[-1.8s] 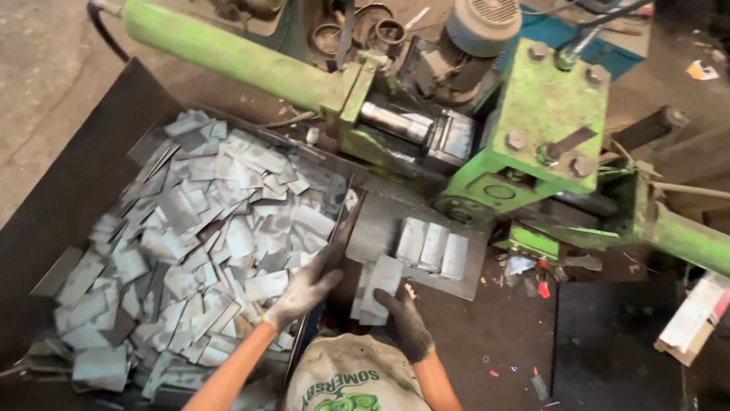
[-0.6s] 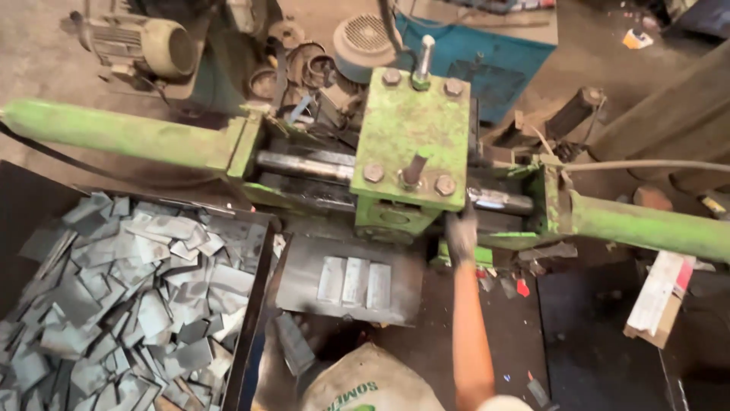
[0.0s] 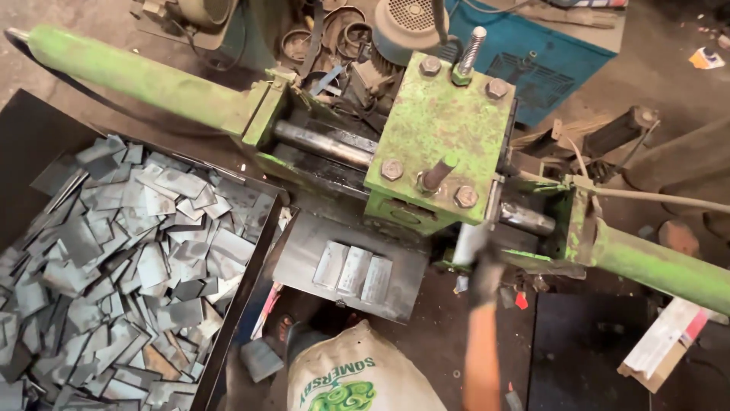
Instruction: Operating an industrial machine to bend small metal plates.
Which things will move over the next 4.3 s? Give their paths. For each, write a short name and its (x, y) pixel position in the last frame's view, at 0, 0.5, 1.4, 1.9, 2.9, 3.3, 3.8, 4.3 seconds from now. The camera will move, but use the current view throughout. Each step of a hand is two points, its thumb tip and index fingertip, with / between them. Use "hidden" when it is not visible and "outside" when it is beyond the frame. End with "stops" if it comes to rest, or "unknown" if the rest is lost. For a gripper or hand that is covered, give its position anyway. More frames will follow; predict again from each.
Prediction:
small grey metal plate: (261, 358) (356, 307) (519, 210) stops
small grey metal plate: hidden hidden (296, 334) (290, 343) (500, 221) (498, 198) stops
small grey metal plate: hidden hidden hidden hidden (359, 298) (310, 330) (292, 332) (266, 347)
curved stamped metal plate: (470, 243) (377, 281) stops
curved stamped metal plate: hidden hidden (489, 193) (454, 262) (354, 272) stops
curved stamped metal plate: hidden hidden hidden hidden hidden hidden (498, 242) (329, 244)
left hand: (234, 340)/(259, 336) (362, 289)/(366, 278) (288, 319)/(302, 313) (273, 327)/(293, 321) (362, 272)/(371, 262) (311, 301)/(323, 294) (283, 315)/(300, 307) (247, 341)/(264, 332)
right hand: (480, 248)/(478, 236) (398, 292)/(395, 283) (476, 210)/(491, 193) (469, 270)/(462, 265) (501, 234)/(513, 222) (479, 200)/(501, 185) (511, 232)/(497, 228) (332, 238)/(336, 215)

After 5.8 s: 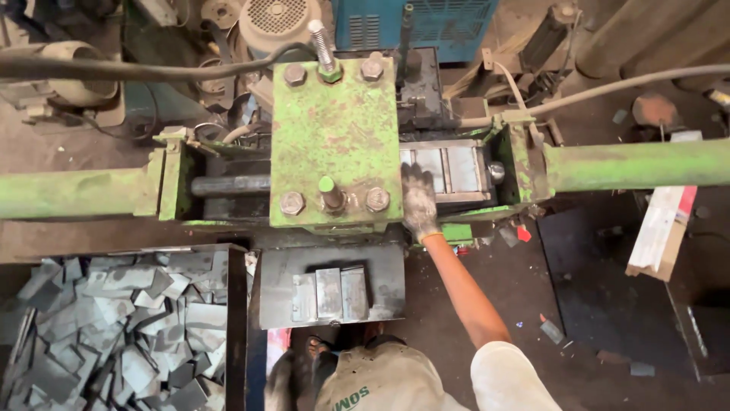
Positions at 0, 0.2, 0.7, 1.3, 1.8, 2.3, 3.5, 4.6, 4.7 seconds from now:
left hand: (284, 362)/(291, 351) (296, 351)/(301, 340) (314, 359)/(314, 346) (289, 326)/(272, 316) (315, 320)/(304, 306) (104, 330)/(104, 317) outside (118, 304)/(154, 290) (128, 304)/(164, 291)
right hand: (405, 198)/(402, 167) (408, 188)/(418, 167) (418, 257)/(423, 253) (375, 285)/(372, 277) (291, 291)/(306, 262) (284, 293)/(301, 269) (260, 281)/(267, 271) (218, 230)/(230, 218) (231, 193)/(246, 176)

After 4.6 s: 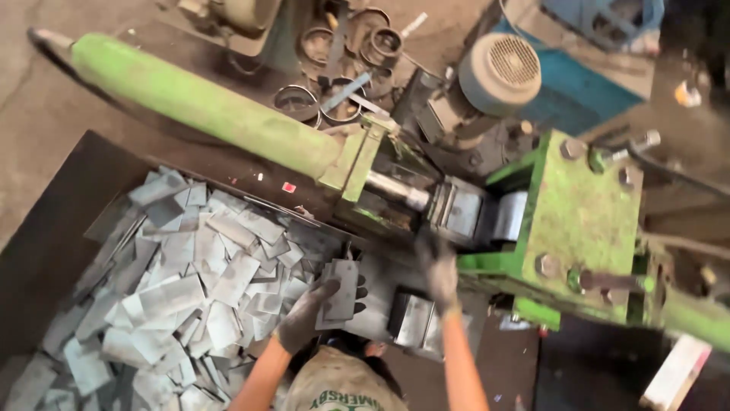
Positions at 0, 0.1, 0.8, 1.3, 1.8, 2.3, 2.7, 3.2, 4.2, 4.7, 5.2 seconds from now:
small grey metal plate: (474, 210) (474, 210) (474, 210) (474, 210) (474, 210) (474, 210) (474, 210) (474, 210) (468, 205) (438, 264) (461, 339)
small grey metal plate: (436, 218) (436, 218) (436, 218) (436, 218) (436, 218) (461, 193) (451, 324) hidden hidden hidden hidden
small grey metal plate: (463, 212) (463, 212) (467, 200) (416, 318) stops
small grey metal plate: (340, 289) (345, 291) (328, 307) (362, 286) (420, 192) stops
small grey metal plate: hidden hidden hidden hidden hidden (332, 317) (375, 270) (444, 204) stops
small grey metal plate: hidden hidden hidden hidden hidden hidden hidden (398, 235) (352, 310) (340, 311) (417, 258)
left hand: (337, 283)/(356, 279) (342, 287)/(359, 282) (320, 286)/(337, 292) (356, 271)/(370, 272) (407, 182)/(403, 158) (336, 301)/(343, 304) (373, 263)/(378, 248) (406, 220)/(404, 206) (343, 311)/(356, 292) (338, 297)/(341, 297) (405, 255)/(416, 248)
right hand: (420, 243)/(423, 232) (440, 212)/(454, 200) (447, 198)/(471, 186) (430, 320)/(438, 304) (416, 309)/(426, 293) (448, 200)/(464, 179) (457, 332)/(459, 308) (434, 301)/(441, 285) (454, 205)/(466, 204) (449, 266)/(447, 242) (461, 339)/(477, 325)

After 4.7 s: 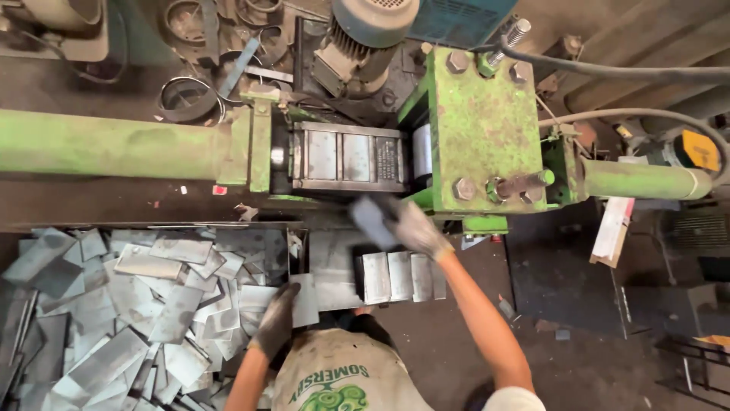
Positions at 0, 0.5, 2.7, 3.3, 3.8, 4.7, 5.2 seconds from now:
small grey metal plate: (374, 223) (426, 277) (420, 276) stops
small grey metal plate: (303, 299) (356, 223) (405, 170) hidden hidden hidden hidden
small grey metal plate: hidden hidden hidden (300, 322) (305, 353) (316, 320) (351, 342)
left hand: (294, 288)/(299, 285) (342, 224)/(350, 213) (196, 304)/(179, 298) (279, 344)/(274, 333) (134, 343)/(96, 336) (277, 351)/(277, 335) (134, 361)/(113, 361)
right hand: (387, 220)/(378, 197) (427, 277)/(438, 258) unknown

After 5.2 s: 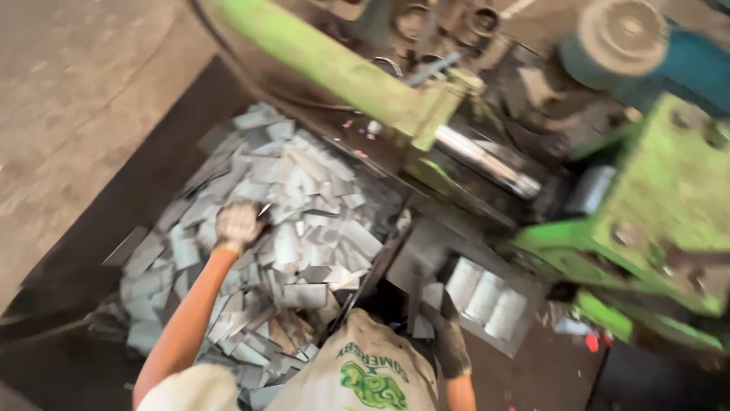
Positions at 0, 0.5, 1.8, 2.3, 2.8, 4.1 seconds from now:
small grey metal plate: (693, 272) (693, 272) (693, 272) (693, 272) (693, 272) (554, 330)
small grey metal plate: hidden hidden (542, 315) (521, 316) (500, 316) (500, 316)
small grey metal plate: hidden (470, 309) hidden (556, 352) (694, 277) (684, 282)
dark grey metal plate: hidden hidden hidden hidden (427, 339) (394, 358)
left hand: (268, 220)/(257, 210) (443, 326)/(445, 314) (428, 331)/(438, 343) (574, 341)/(580, 326) (465, 319)/(468, 314) (394, 334)/(409, 338)
right hand: (425, 306)/(427, 284) (483, 320)/(486, 302) (565, 334)/(563, 316) (564, 375)/(561, 347) (696, 289)/(724, 285) (584, 328)/(574, 316)

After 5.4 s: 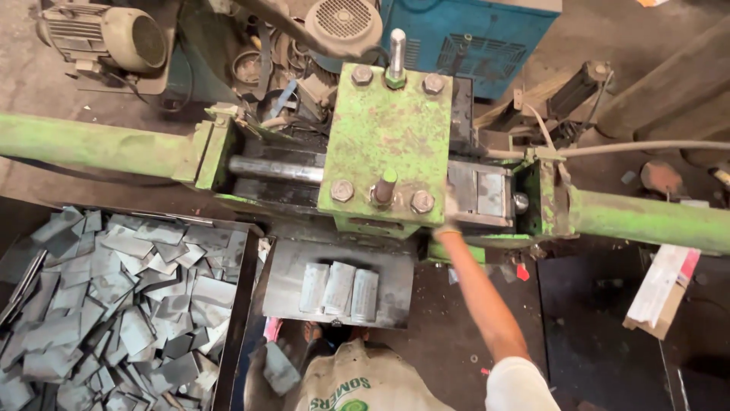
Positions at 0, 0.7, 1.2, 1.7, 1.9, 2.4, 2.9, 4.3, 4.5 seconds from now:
small grey metal plate: (451, 196) (339, 289) (313, 280) (317, 286) (317, 286) (317, 286) (317, 286) (317, 286) hidden
small grey metal plate: (279, 369) (279, 363) (272, 386) (413, 283) (470, 232) (443, 177) (440, 187) hidden hidden
left hand: (279, 322)/(290, 310) (258, 347)/(270, 339) (254, 377)/(255, 362) (382, 295)/(385, 284) (380, 298)/(389, 292) (302, 330)/(310, 324) (324, 317)/(334, 310) (331, 299)/(307, 281) (325, 305)/(319, 295)
right hand: (439, 180)/(429, 174) (346, 292)/(340, 265) (317, 273)/(322, 248) (407, 302)/(406, 286) (463, 242)/(471, 231) (436, 202)/(440, 185) (437, 210)/(461, 194) (365, 268)/(372, 257) (326, 266)/(340, 252)

